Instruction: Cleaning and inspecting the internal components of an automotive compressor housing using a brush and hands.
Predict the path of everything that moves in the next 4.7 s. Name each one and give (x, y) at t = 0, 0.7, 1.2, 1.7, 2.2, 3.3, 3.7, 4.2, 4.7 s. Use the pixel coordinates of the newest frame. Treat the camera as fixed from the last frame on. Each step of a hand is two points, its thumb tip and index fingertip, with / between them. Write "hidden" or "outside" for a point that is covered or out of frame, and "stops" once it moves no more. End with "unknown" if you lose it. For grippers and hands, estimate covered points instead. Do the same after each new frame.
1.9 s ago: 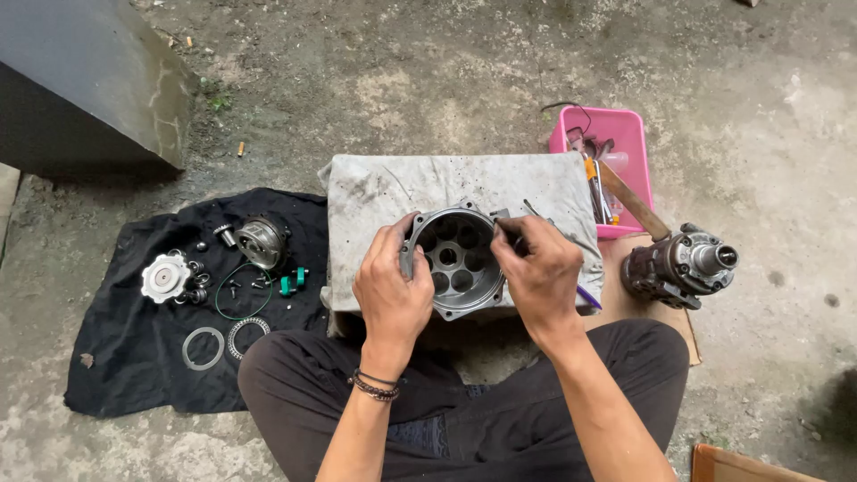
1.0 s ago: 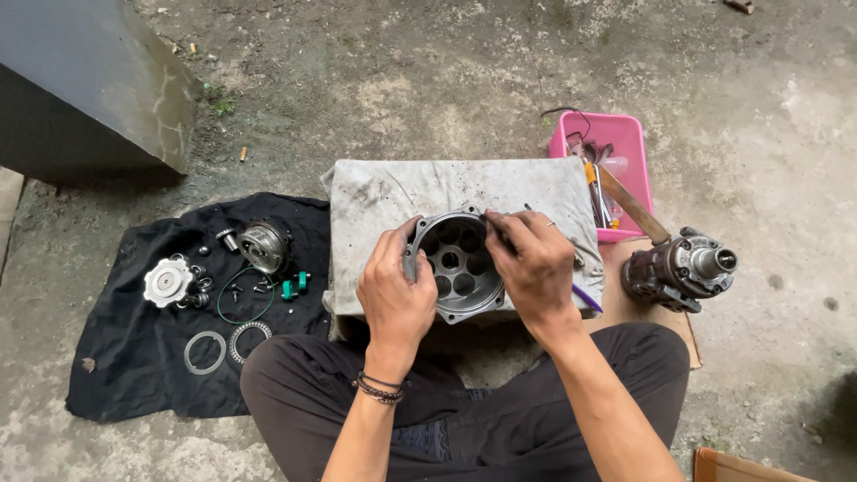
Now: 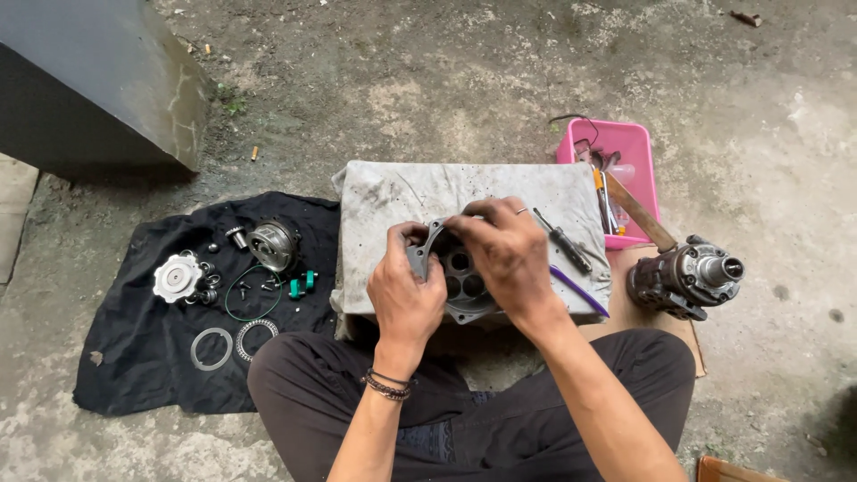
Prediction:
left hand: (435, 264)/(426, 231) (449, 272)/(431, 229) (462, 283)/(427, 228) (467, 295)/(427, 227) (466, 297)/(428, 228) (472, 308)/(432, 219) (469, 321)/(436, 229) (472, 315)/(434, 234) (477, 308)/(433, 228)
right hand: (458, 219)/(450, 223) (426, 250)/(426, 245) (419, 262)/(417, 257) (418, 259)/(417, 253) (415, 262)/(416, 256) (430, 283)/(425, 276) (440, 306)/(436, 297) (423, 284)/(421, 272) (424, 270)/(420, 253)

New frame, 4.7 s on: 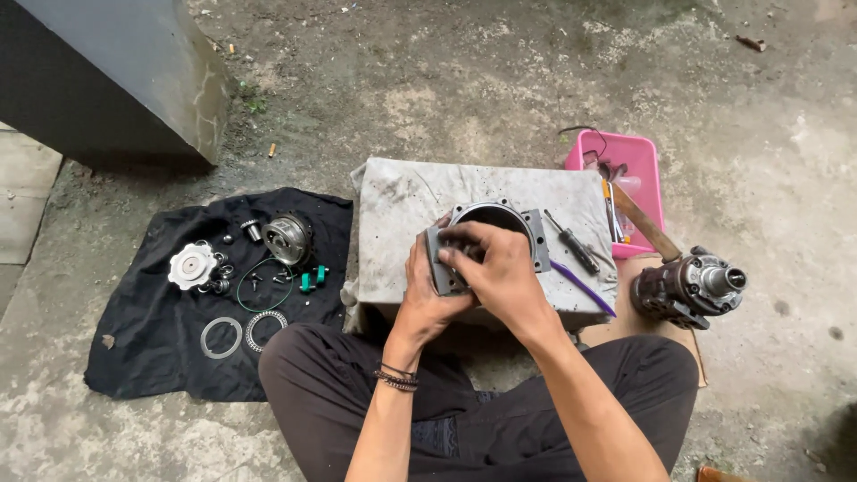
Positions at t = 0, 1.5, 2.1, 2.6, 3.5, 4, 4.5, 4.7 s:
right hand: (442, 256)/(438, 241) (453, 236)/(459, 261) (443, 258)/(457, 272) (443, 262)/(456, 275) (442, 238)/(458, 253) (444, 243)/(457, 259) (454, 222)/(463, 241) (464, 213)/(470, 237)

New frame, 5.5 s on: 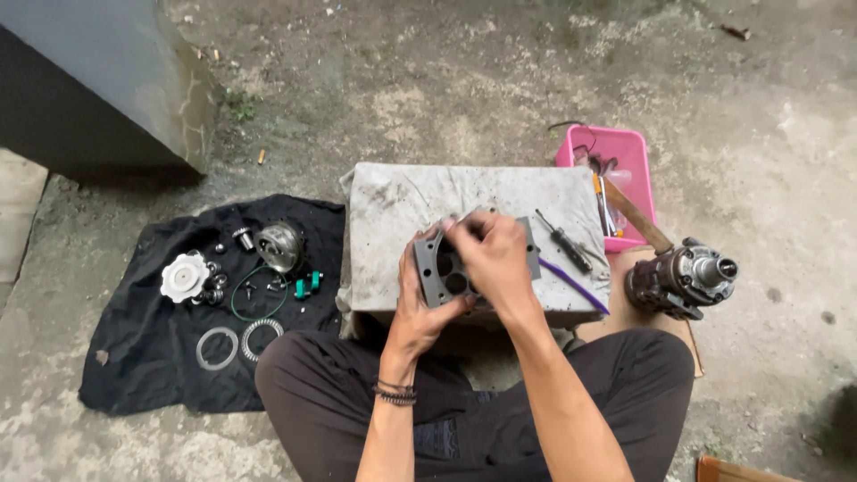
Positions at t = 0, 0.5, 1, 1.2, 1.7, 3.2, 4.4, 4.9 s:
right hand: (448, 223)/(453, 245) (435, 244)/(445, 262) (437, 273)/(449, 284) (438, 273)/(450, 277) (442, 291)/(449, 284) (425, 257)/(429, 252) (413, 289)/(423, 279) (433, 304)/(438, 295)

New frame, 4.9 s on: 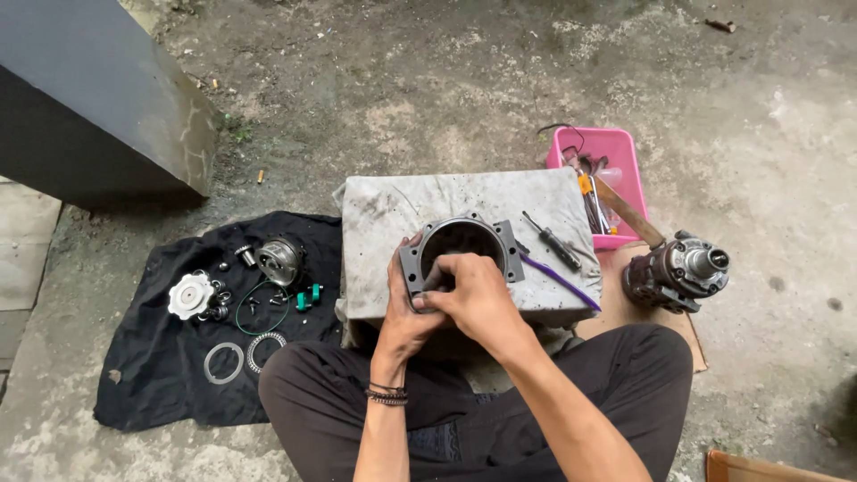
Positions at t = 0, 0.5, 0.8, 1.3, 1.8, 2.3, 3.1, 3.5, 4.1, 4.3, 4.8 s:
left hand: (458, 307)/(407, 235) (470, 306)/(412, 239) (470, 308)/(412, 234) (465, 311)/(408, 244) (467, 309)/(412, 239) (473, 310)/(417, 239) (467, 309)/(410, 240) (472, 309)/(413, 237) (470, 310)/(411, 241) (469, 306)/(411, 239) (447, 281)/(389, 222)
right hand: (422, 302)/(427, 293) (403, 271)/(408, 265) (406, 288)/(412, 279) (403, 252)/(410, 246) (405, 269)/(420, 262) (411, 270)/(423, 265) (416, 248)/(430, 244) (454, 262)/(464, 246) (429, 226)/(429, 222) (422, 223)/(420, 220) (573, 246)/(580, 240)

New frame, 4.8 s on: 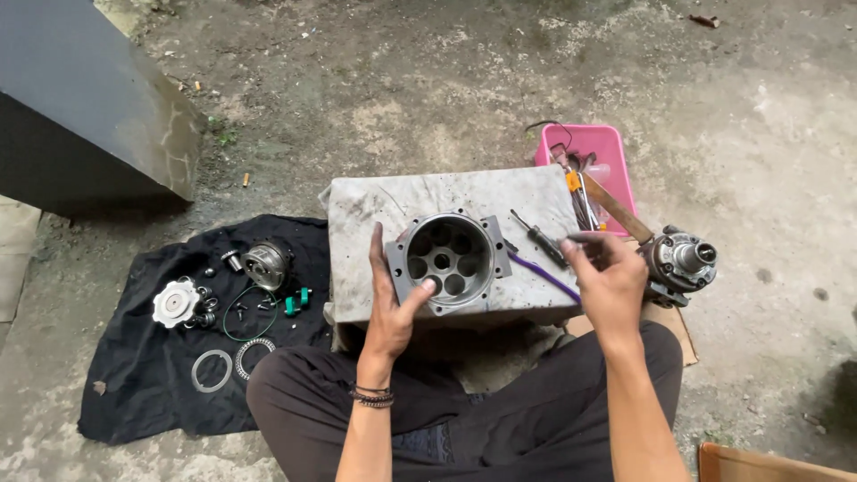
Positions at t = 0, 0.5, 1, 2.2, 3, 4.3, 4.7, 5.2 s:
metal compressor housing: (447, 261) (424, 245) (421, 242) (441, 278) (446, 281) (427, 274) stops
left hand: (440, 285)/(380, 226) (383, 243)/(374, 212) (380, 262)/(359, 212) (406, 283)/(389, 247) (404, 288)/(396, 258) (386, 271)/(382, 256) stops
right hand: (566, 245)/(573, 239) (518, 303)/(516, 294) (524, 295)/(523, 278) (469, 291)/(487, 253) (469, 297)/(486, 257) (417, 295)/(427, 295) (420, 283)/(427, 289) (418, 298)/(429, 292)

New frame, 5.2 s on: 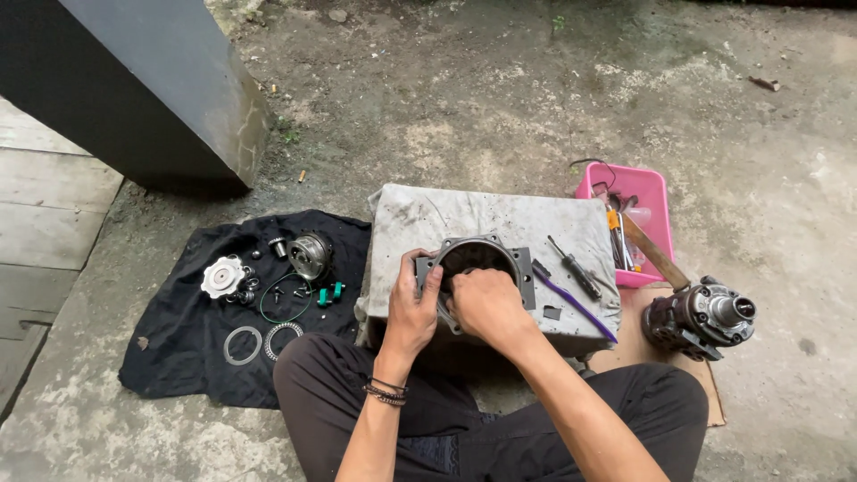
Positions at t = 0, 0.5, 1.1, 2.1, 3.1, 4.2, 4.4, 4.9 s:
metal compressor housing: (474, 283) (485, 286) (493, 289) (497, 293) stops
left hand: (440, 269)/(435, 257) (450, 270)/(447, 257) (458, 276)/(456, 262) (463, 281)/(460, 267) stops
right hand: (457, 301)/(467, 298) (462, 303)/(478, 302) (464, 309)/(483, 309) (472, 304)/(471, 298) (510, 328)/(501, 295) (471, 321)/(462, 307) (470, 327)/(469, 321) (469, 319)/(469, 315)

